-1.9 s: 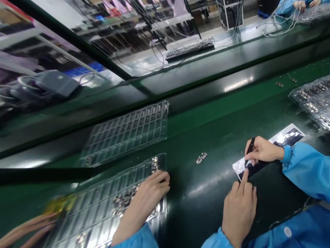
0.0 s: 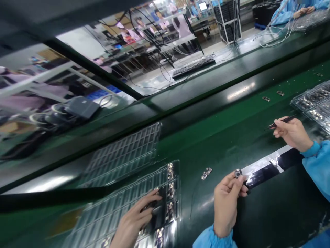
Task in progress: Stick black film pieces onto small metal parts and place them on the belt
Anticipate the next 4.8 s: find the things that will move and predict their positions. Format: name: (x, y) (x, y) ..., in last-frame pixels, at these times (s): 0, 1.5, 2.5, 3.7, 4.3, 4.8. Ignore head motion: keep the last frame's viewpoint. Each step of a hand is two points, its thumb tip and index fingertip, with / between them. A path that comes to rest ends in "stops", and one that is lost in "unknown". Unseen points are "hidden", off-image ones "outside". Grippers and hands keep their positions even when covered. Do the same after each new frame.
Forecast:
black tweezers: (282, 122) (262, 149) (260, 150) (260, 152) (262, 152) (262, 143)
small metal part: (239, 174) (249, 165) (253, 167) (252, 169) (250, 170) (210, 136)
left hand: (221, 176)/(228, 173) (251, 167)/(245, 162) (256, 170)/(254, 164) (252, 168)/(254, 166) (251, 168)/(253, 168) (209, 136)/(209, 136)
right hand: (274, 122)/(275, 125) (255, 151)/(258, 153) (251, 154)/(256, 156) (252, 158)/(255, 156) (253, 158)/(255, 157) (253, 144)/(255, 146)

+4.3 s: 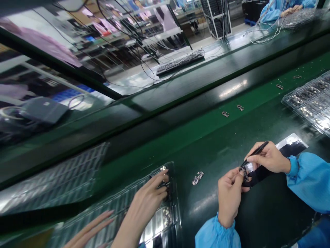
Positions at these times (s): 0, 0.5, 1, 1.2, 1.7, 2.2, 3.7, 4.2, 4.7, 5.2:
black tweezers: (255, 153) (256, 143) (259, 142) (244, 157) (245, 157) (245, 158) (240, 157) (250, 148) (249, 152) (248, 152)
small metal part: (244, 173) (200, 139) (191, 134) stops
small metal part: (225, 114) (225, 114) (225, 114) (225, 114) (225, 114) (225, 114) (191, 131) (228, 153) (245, 166) (245, 166)
left hand: (245, 170)/(247, 169) (199, 139)/(200, 139) (225, 172)/(222, 169) (248, 194)/(246, 185) (248, 191)/(245, 178) (247, 189)/(245, 179) (190, 128)/(187, 129) (220, 154)/(218, 154) (245, 170)/(241, 165) (246, 171)/(243, 166)
right hand: (246, 161)/(248, 159) (246, 146)/(248, 147) (246, 150)/(248, 148) (236, 164)/(242, 161) (236, 167)/(243, 162) (237, 168)/(243, 163) (230, 160)/(238, 162) (241, 151)/(244, 154) stops

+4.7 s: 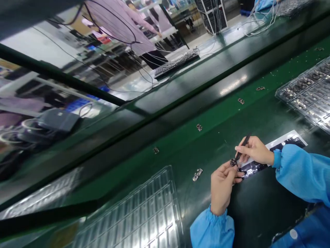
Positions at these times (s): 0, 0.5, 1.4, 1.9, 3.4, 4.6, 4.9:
black tweezers: (242, 148) (242, 148) (248, 138) (245, 142) (242, 153) stops
small metal part: (234, 163) (235, 163) (233, 165) (161, 147) (121, 171) stops
small metal part: (199, 127) (199, 127) (199, 127) (199, 127) hidden (241, 187) (240, 187)
left hand: (239, 166)/(236, 161) (240, 167)/(239, 162) (236, 164)/(237, 165) (165, 146)/(166, 147) (242, 193)/(247, 193) (242, 191)/(246, 190) (241, 192)/(246, 193)
right hand: (233, 149)/(238, 152) (232, 150)/(238, 152) (237, 143)/(239, 143) (237, 144)/(240, 145) (233, 162)/(240, 157) stops

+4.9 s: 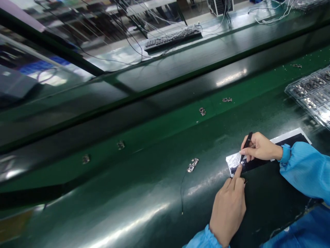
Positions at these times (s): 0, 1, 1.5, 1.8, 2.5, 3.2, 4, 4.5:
black tweezers: (246, 146) (248, 137) (245, 145) (245, 145) (245, 148) (247, 141) (247, 140) (245, 149)
small metal part: (244, 181) (229, 173) (240, 164) (242, 163) (246, 167) (139, 130) (126, 137) (106, 148)
small metal part: (202, 111) (202, 111) (202, 111) (202, 111) (202, 111) (202, 111) (149, 132) hidden
left hand: (240, 186)/(245, 187) (229, 172)/(231, 171) (240, 168)/(240, 165) (240, 168)/(240, 165) (235, 166)/(238, 169) (145, 130)/(140, 132) (153, 128)/(153, 128) (240, 194)/(244, 191)
right hand: (237, 156)/(242, 151) (242, 135)/(246, 138) (236, 152)/(240, 151) (235, 151)/(240, 152) (235, 155)/(239, 155) (237, 145)/(239, 145) (237, 143)/(239, 144) (237, 158)/(241, 152)

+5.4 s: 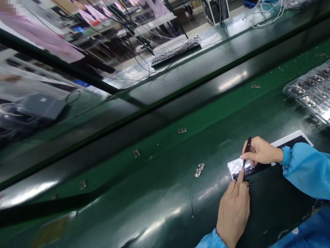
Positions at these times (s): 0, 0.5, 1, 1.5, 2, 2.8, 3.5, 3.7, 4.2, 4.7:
black tweezers: (247, 151) (246, 151) (248, 146) (247, 148) (247, 149) (250, 141) (246, 146) (245, 147) (243, 145) (244, 143)
small metal part: hidden (247, 184) (247, 183) (236, 168) (238, 167) (238, 173) (154, 158) (140, 155) hidden hidden
left hand: (245, 190)/(248, 190) (245, 191)/(248, 191) (246, 191)/(249, 190) (241, 169)/(241, 166) (242, 170)/(241, 168) (238, 171)/(240, 175) unknown
right hand: (239, 160)/(243, 155) (239, 161)/(244, 156) (238, 154)/(244, 153) (239, 152)/(244, 153) (236, 155)/(242, 155) (240, 146)/(242, 147) (238, 148)/(240, 151) (237, 150)/(240, 151) (233, 150)/(236, 151) (235, 148)/(238, 149)

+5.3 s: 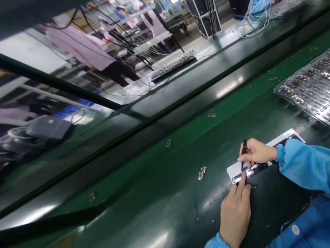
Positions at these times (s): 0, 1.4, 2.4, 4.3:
black tweezers: (243, 154) (245, 145) (244, 147) (239, 143)
small metal part: (253, 186) (236, 165) (235, 162) hidden
left hand: (246, 194)/(251, 190) (240, 167)/(238, 162) (239, 167)/(236, 162) (164, 149)/(173, 141)
right hand: (236, 165)/(242, 159) (238, 146)/(243, 148) (234, 153)/(240, 154) (232, 147)/(235, 149)

